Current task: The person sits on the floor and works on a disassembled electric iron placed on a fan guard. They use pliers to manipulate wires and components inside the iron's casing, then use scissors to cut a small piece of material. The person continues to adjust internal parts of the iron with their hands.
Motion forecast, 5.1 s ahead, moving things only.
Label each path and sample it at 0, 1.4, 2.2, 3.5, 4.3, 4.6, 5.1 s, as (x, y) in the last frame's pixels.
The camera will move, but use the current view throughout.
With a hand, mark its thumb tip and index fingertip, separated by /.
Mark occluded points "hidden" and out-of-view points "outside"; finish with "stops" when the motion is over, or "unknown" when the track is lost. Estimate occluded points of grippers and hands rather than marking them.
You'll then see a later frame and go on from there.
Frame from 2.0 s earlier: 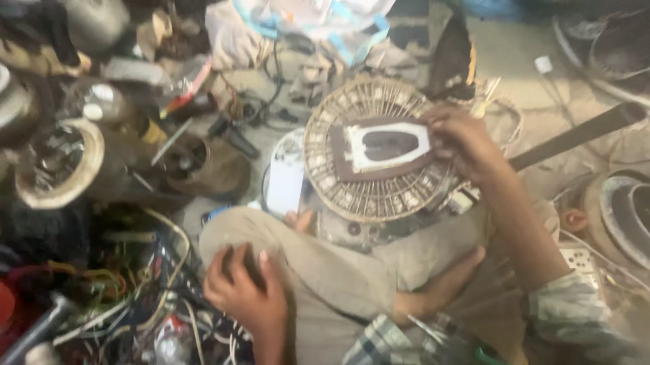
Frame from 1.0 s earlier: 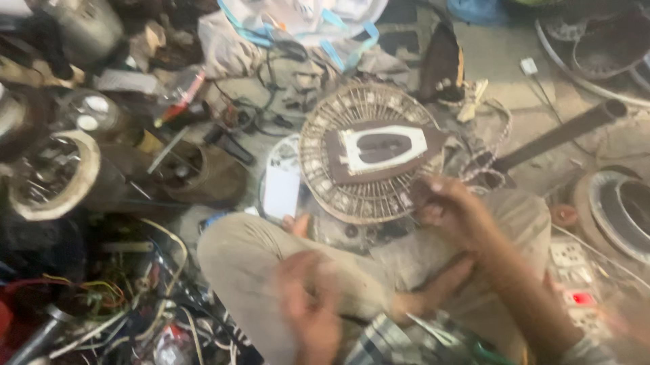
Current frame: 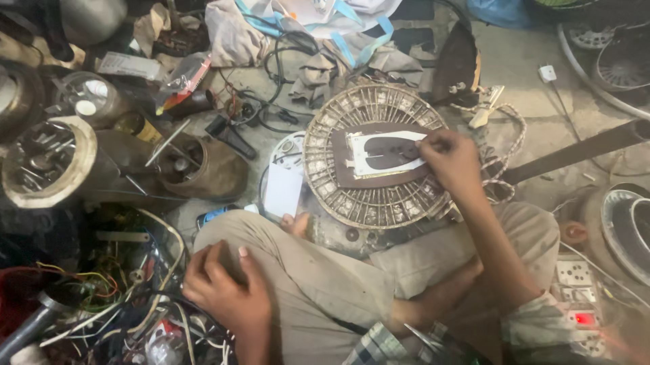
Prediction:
right hand: (421, 145)/(424, 145) (407, 155)/(413, 137) (414, 157)/(411, 146) (405, 150)/(411, 139) (405, 156)/(410, 142) stops

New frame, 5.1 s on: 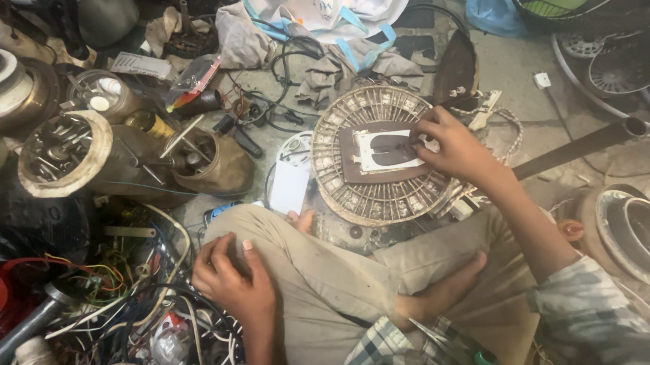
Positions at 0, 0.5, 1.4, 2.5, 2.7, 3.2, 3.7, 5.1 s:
brown iron soleplate with white heating element: (392, 152) (392, 152) (392, 152) (392, 152) (395, 155) (399, 159) (401, 156) (405, 161)
left hand: (249, 245)/(229, 236) (249, 245)/(230, 237) (249, 245)/(230, 236) (353, 185)/(315, 144) (390, 168)/(362, 117) (397, 181)/(387, 142) (397, 179)/(387, 151) (359, 236)/(353, 230)
right hand: (417, 151)/(415, 137) (412, 152)/(416, 136) (412, 153)/(413, 141) (417, 155)/(424, 139) (414, 152)/(427, 139) (422, 164)/(419, 147) (424, 161)/(429, 146) (376, 233)/(390, 238)

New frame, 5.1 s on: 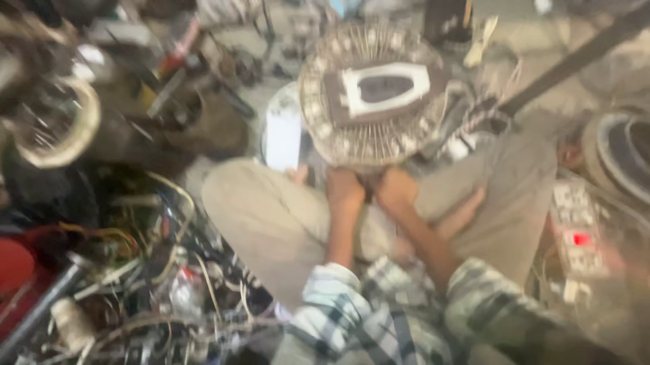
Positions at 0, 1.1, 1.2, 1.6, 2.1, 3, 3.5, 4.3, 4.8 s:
left hand: (356, 182)/(350, 178) (375, 90)/(372, 80) (370, 87)/(368, 76) (369, 83)/(365, 76) (364, 84)/(364, 77) (376, 99)/(368, 81) (374, 100)/(370, 68) (245, 52)/(250, 61) (237, 46)/(241, 53)
right hand: (372, 179)/(386, 182) (406, 183)/(411, 183) (405, 183)/(409, 182) (403, 182)/(408, 182) (403, 183)/(408, 182) (401, 183)/(406, 182) (401, 186)/(406, 183) (376, 82)/(371, 70) (360, 86)/(356, 66)

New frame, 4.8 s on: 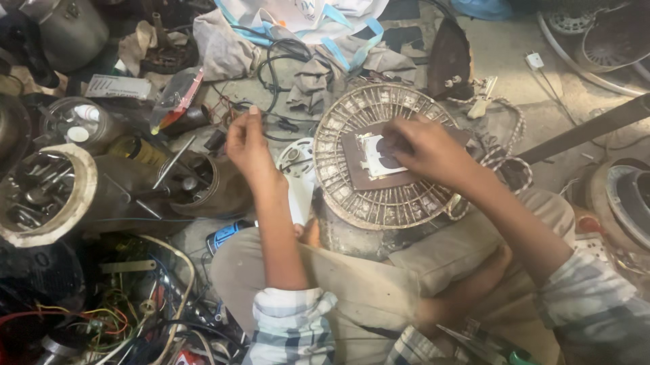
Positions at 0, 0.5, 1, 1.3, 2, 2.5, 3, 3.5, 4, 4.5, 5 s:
right hand: (392, 154)/(388, 134) (391, 158)/(392, 145) (393, 158)/(396, 143) (392, 157)/(399, 138) (389, 154)/(395, 132) (388, 157)/(391, 141) (389, 155)/(394, 142) (392, 157)/(388, 146) (396, 156)/(395, 141) (391, 152)/(405, 141) (398, 152)/(396, 144)

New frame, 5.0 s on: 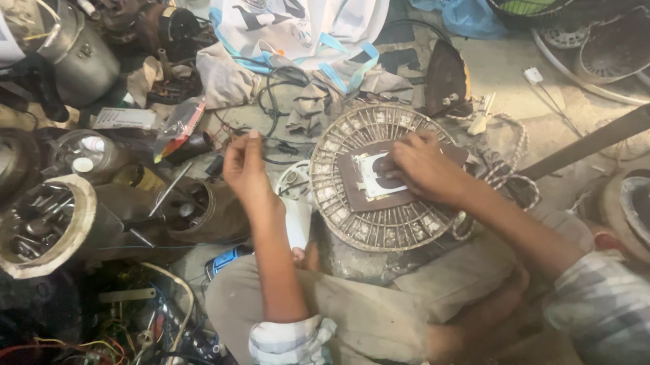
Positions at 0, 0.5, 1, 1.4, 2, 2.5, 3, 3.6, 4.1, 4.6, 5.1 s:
green-handled long-nose pliers: outside outside outside (507, 309) (485, 294) (486, 178) (475, 136) (474, 130) (478, 154) (471, 188) (472, 205)
left hand: (254, 135)/(254, 137) (259, 141)/(257, 140) (257, 142)/(265, 144) (289, 142)/(292, 138) (357, 168)/(340, 140) (372, 212)/(351, 141) (373, 211)/(355, 143) (393, 187)/(378, 157) (388, 187)/(379, 165) stops
right hand: (390, 175)/(387, 167) (406, 196)/(404, 170) outside outside/(532, 359) (514, 341)/(497, 289) (525, 203)/(506, 180) (513, 159)/(478, 115) (501, 121)/(474, 108) (506, 163)/(496, 141) (500, 202)/(499, 176) (494, 223)/(502, 192)

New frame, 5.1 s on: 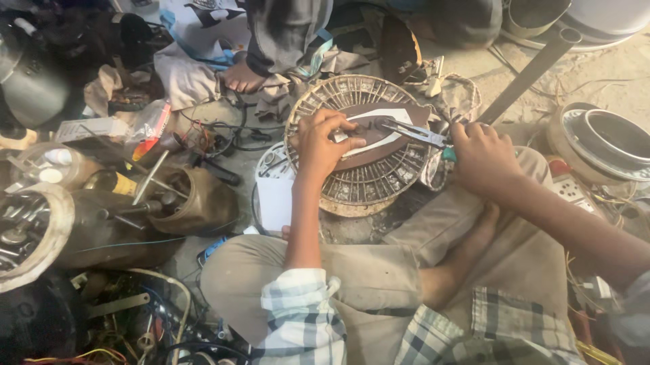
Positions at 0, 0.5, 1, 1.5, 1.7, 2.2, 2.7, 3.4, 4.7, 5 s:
green-handled long-nose pliers: (433, 139) (429, 140) (437, 143) (412, 173) (404, 162) (411, 145) (411, 141) (397, 169) (408, 138) (410, 142)
left hand: (364, 147)/(351, 132) (363, 145)/(350, 126) (358, 162)/(331, 113) (358, 180)/(328, 115) (363, 176)/(330, 115) (367, 175)/(329, 119) (368, 174)/(330, 124) (374, 169)/(332, 125) (366, 173)/(332, 129) (366, 173)/(332, 130)
right hand: (459, 162)/(460, 132) (453, 165)/(458, 136) (463, 162)/(466, 141) (433, 203)/(439, 176) (425, 195)/(434, 169) (442, 160)/(440, 132) (437, 153)/(438, 134) (405, 197)/(421, 177) (434, 145)/(426, 119) (435, 152)/(431, 128)

